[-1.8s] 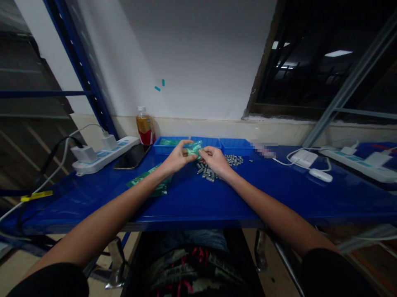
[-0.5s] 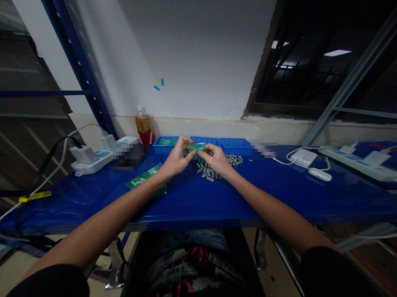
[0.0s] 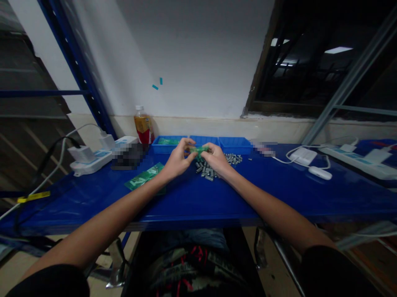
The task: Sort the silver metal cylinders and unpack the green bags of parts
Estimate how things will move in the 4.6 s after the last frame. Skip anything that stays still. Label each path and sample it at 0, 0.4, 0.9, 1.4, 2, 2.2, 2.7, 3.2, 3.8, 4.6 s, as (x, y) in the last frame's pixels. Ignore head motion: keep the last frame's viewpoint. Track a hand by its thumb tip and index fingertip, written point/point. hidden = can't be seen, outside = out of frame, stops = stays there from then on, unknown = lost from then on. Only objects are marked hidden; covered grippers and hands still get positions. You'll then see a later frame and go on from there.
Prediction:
left hand: (197, 153)/(194, 145) (197, 150)/(194, 152) (194, 147)/(193, 151) (199, 159)/(202, 151) (190, 146)/(190, 146) (194, 154)/(197, 148) (198, 157)/(200, 156) (191, 149)/(189, 156) (175, 173)/(178, 166) (177, 165)/(178, 161)
right hand: (201, 154)/(201, 152) (199, 151)/(201, 146) (201, 158)/(193, 154) (207, 146)/(202, 150) (202, 152)/(199, 151) (204, 150)/(203, 150) (201, 150)/(203, 150) (201, 157)/(195, 155) (196, 159)/(193, 156) (187, 171)/(186, 168)

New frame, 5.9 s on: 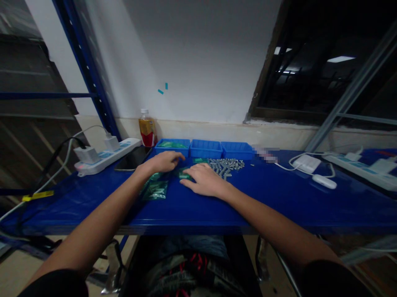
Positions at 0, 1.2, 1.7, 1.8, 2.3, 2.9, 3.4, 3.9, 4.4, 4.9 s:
green plastic parts bag: (185, 173) (209, 153) (205, 155) (205, 155) (201, 155) (208, 144) (199, 145) (204, 154) (198, 154) (201, 153)
right hand: (180, 182)/(182, 177) (213, 152)/(209, 150) (212, 154)/(208, 152) (211, 154)/(207, 152) (206, 155)/(202, 154) (216, 139)/(211, 145) (205, 148)/(202, 148) (206, 152)/(203, 155) (204, 160)/(197, 153) (209, 152)/(206, 152)

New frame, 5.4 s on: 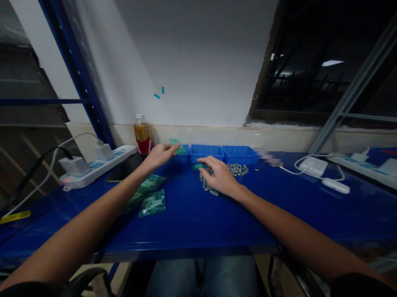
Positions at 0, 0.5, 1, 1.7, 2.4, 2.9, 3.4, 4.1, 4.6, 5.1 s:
green plastic parts bag: (154, 181) (156, 177) (200, 168) (196, 155) (193, 158) (183, 150) hidden hidden hidden hidden
green plastic parts bag: (153, 203) (153, 203) (153, 203) (153, 203) (153, 203) (153, 203) (165, 199) (191, 187) (195, 160) (205, 159)
left hand: (179, 145)/(175, 155) (162, 181)/(165, 172) (196, 171)/(199, 172) (192, 158)/(194, 157) (191, 154)/(186, 162) (183, 149)/(178, 150) (184, 154)/(183, 151) (193, 160)/(194, 166) (196, 160)/(195, 169) (195, 167)/(205, 167)
right hand: (201, 169)/(196, 162) (195, 180)/(191, 176) (201, 160)/(200, 167) (202, 165)/(200, 163) (206, 167)/(194, 157) (200, 172)/(195, 165) (164, 225)/(165, 211) (196, 183)/(189, 172) (195, 176)/(190, 175) (207, 153)/(203, 158)

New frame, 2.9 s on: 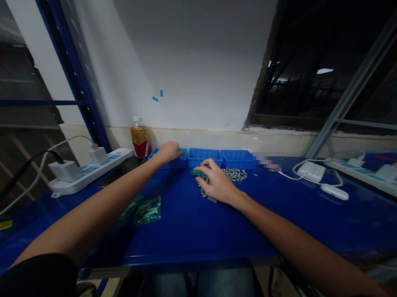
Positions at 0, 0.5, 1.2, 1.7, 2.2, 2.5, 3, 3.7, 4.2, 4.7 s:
green plastic parts bag: (148, 211) (160, 208) (190, 194) (194, 167) (204, 165) (198, 166) (180, 149) (184, 151) hidden hidden
left hand: (181, 153)/(176, 154) (182, 159)/(181, 156) (192, 165)/(192, 171) (195, 165)/(193, 174) (193, 173)/(203, 173) (194, 161)/(196, 172) (179, 146)/(177, 151) (183, 153)/(181, 148) (162, 189)/(163, 189) (197, 164)/(201, 162)
right hand: (198, 178)/(194, 171) (160, 236)/(161, 220) (194, 190)/(187, 178) (194, 182)/(188, 181) (206, 158)/(202, 164) (205, 166)/(199, 165) (207, 174)/(195, 171) (195, 180)/(192, 174) (183, 188)/(181, 181) unknown

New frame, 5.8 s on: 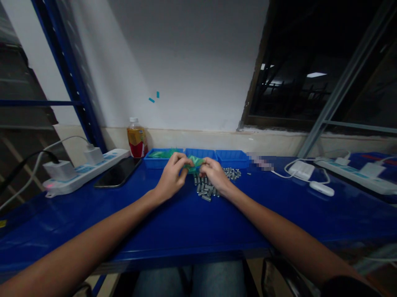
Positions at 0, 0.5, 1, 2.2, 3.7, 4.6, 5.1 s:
green plastic parts bag: (194, 172) (194, 172) (194, 172) (194, 172) (189, 161) (192, 161) (202, 162)
right hand: (200, 168)/(198, 167) (199, 169)/(193, 166) (201, 157)/(197, 169) (209, 164)/(202, 165) (211, 166)/(205, 167) (202, 165)/(197, 165) (206, 154)/(200, 165)

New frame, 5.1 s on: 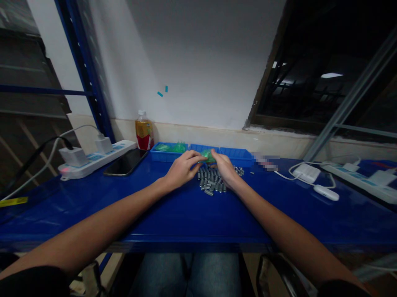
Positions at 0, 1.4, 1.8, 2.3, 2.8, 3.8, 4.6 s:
green plastic parts bag: (208, 157) (202, 158) (165, 134) (167, 147) (172, 148) stops
left hand: (202, 164)/(207, 160) (198, 153)/(200, 161) (162, 139)/(162, 136) (156, 149)/(163, 147) (167, 149)/(175, 147) (217, 172)/(216, 167) (223, 174)/(219, 174)
right hand: (211, 150)/(204, 161) (206, 161)/(202, 160) (200, 166)/(196, 160) (198, 169)/(195, 164) (210, 166)/(207, 166) (234, 166)/(234, 168) (216, 166)/(217, 170)

